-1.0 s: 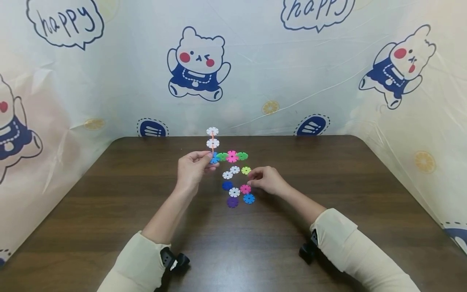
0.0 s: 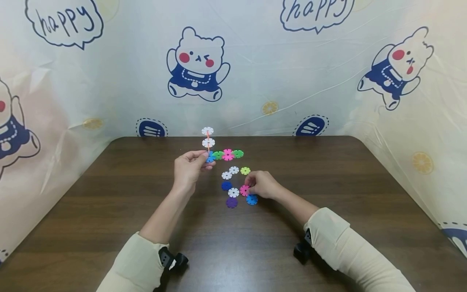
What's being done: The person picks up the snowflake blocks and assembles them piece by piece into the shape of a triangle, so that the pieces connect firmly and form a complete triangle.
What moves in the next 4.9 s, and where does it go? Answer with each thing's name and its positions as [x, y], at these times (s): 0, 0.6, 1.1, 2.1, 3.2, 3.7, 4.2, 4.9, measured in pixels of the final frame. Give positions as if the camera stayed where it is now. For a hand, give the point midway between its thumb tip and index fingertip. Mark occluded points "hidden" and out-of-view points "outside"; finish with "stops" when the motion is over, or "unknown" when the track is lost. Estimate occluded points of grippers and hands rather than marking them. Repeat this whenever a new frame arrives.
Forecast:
multicolored snowflake block assembly: [218, 156] [220, 157] [222, 159] [225, 165] [222, 162] [222, 162] [220, 165] [221, 166]
pink snowflake block: [245, 191] [248, 177] [254, 163] [253, 165] [250, 163] [250, 162] [247, 164] [248, 166]
left hand: [201, 153] [202, 155] [204, 156] [207, 161] [204, 157] [205, 159] [202, 161] [204, 163]
right hand: [240, 190] [244, 176] [251, 161] [248, 163] [245, 161] [246, 160] [243, 161] [243, 164]

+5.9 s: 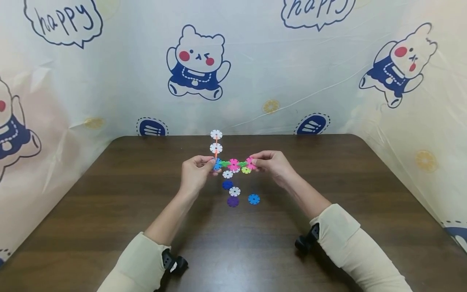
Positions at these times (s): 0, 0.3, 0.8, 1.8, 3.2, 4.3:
multicolored snowflake block assembly: [225, 164] [219, 158] [210, 153] [207, 154] [218, 164] [213, 161]
pink snowflake block: [251, 164] [247, 157] [238, 150] [235, 152] [246, 162] [241, 160]
yellow-green snowflake block: [246, 170] [246, 170] [246, 170] [250, 164] [256, 161] [251, 159]
left hand: [208, 160] [201, 155] [192, 151] [189, 152] [200, 160] [195, 157]

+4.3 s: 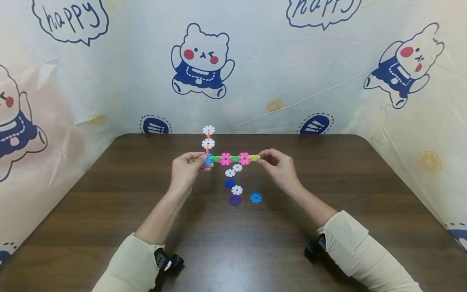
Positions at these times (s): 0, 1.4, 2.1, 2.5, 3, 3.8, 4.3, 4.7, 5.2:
multicolored snowflake block assembly: [216, 159] [194, 150] [203, 155] [210, 160] [215, 162] [214, 163] stops
pink snowflake block: [244, 159] [223, 143] [231, 152] [238, 158] [243, 160] [241, 162] [240, 157] stops
yellow-green snowflake block: [255, 157] [232, 141] [240, 149] [248, 157] [253, 159] [250, 161] [249, 156] stops
white snowflake block: [236, 190] [236, 189] [249, 180] [264, 166] [264, 160] [259, 160] [258, 155] stops
left hand: [199, 155] [177, 148] [186, 153] [193, 157] [199, 158] [197, 159] stops
right hand: [251, 160] [229, 190] [243, 177] [259, 163] [259, 156] [255, 157] [254, 153] stops

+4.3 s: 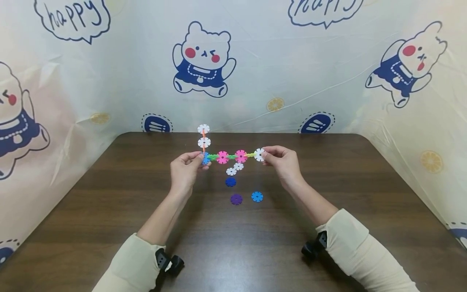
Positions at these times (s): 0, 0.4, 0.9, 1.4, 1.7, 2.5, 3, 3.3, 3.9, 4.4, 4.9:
multicolored snowflake block assembly: [213, 157] [213, 157] [213, 159] [211, 158] [211, 157] [213, 157] [214, 156] [215, 156] [218, 156] [219, 159] [220, 169]
left hand: [197, 155] [196, 154] [196, 155] [194, 155] [194, 155] [196, 155] [197, 154] [197, 153] [200, 155] [187, 140] [195, 137]

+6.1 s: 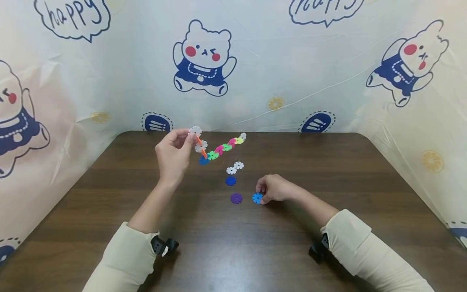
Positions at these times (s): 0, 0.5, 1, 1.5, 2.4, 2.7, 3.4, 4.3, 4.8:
multicolored snowflake block assembly: [212, 155] [224, 161] [235, 166] [233, 161] [224, 161] [203, 152] [185, 152] [204, 157] [220, 165]
pink snowflake block: [233, 142] [246, 151] hidden hidden hidden [222, 142] [205, 140] [224, 148] [240, 159]
yellow-green snowflake block: [239, 140] [252, 149] hidden hidden [247, 152] [228, 140] [211, 137] [230, 146] [247, 158]
white snowflake block: [244, 136] [258, 145] hidden hidden hidden [235, 136] [218, 132] [238, 143] [249, 152]
light blue snowflake block: [258, 198] [253, 177] [250, 155] [245, 158] [232, 150] [205, 138] [183, 134] [205, 140] [226, 150]
white snowflake block: [239, 165] [239, 165] [239, 165] [239, 165] [239, 165] [239, 165] [237, 165] [250, 151] [250, 148]
left hand: [187, 132] [208, 148] [224, 164] [226, 166] [214, 158] [189, 147] [166, 143] [190, 148] [209, 159]
right hand: [253, 199] [249, 175] [246, 153] [242, 157] [241, 150] [237, 155] [231, 165] [245, 148] [245, 146]

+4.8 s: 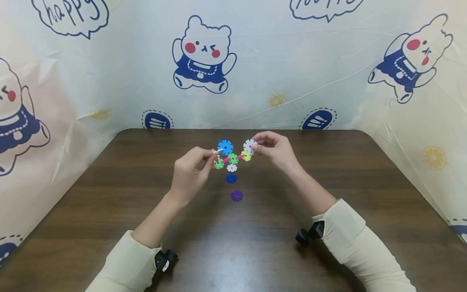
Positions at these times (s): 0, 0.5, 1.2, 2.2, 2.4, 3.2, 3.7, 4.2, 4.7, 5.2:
multicolored snowflake block assembly: [220, 163] [227, 167] [227, 174] [199, 159] [192, 155] [186, 155] [188, 156] [191, 158] [203, 164] [211, 168]
pink snowflake block: [240, 157] [248, 163] [252, 174] [220, 150] [214, 144] [208, 144] [210, 145] [214, 147] [224, 157] [233, 164]
yellow-green snowflake block: [247, 156] [254, 162] [259, 174] [226, 148] [219, 142] [214, 142] [216, 143] [219, 146] [230, 156] [240, 163]
white snowflake block: [249, 150] [262, 160] [267, 174] [233, 144] [226, 138] [220, 137] [222, 139] [226, 141] [236, 152] [247, 162]
light blue snowflake block: [225, 148] [232, 151] [232, 156] [198, 137] [188, 131] [182, 131] [184, 132] [189, 134] [206, 142] [218, 150]
white snowflake block: [250, 146] [246, 147] [243, 151] [207, 129] [197, 123] [189, 123] [192, 123] [197, 126] [215, 135] [228, 146]
white snowflake block: [232, 168] [232, 168] [232, 168] [232, 168] [232, 168] [230, 168] [231, 168] [238, 162] [245, 152] [245, 144]
left hand: [208, 156] [216, 160] [214, 161] [183, 145] [173, 140] [165, 140] [167, 140] [173, 143] [190, 151] [201, 158]
right hand: [246, 144] [242, 145] [238, 149] [230, 157] [226, 160] [224, 167] [224, 168] [233, 161] [243, 150] [243, 142]

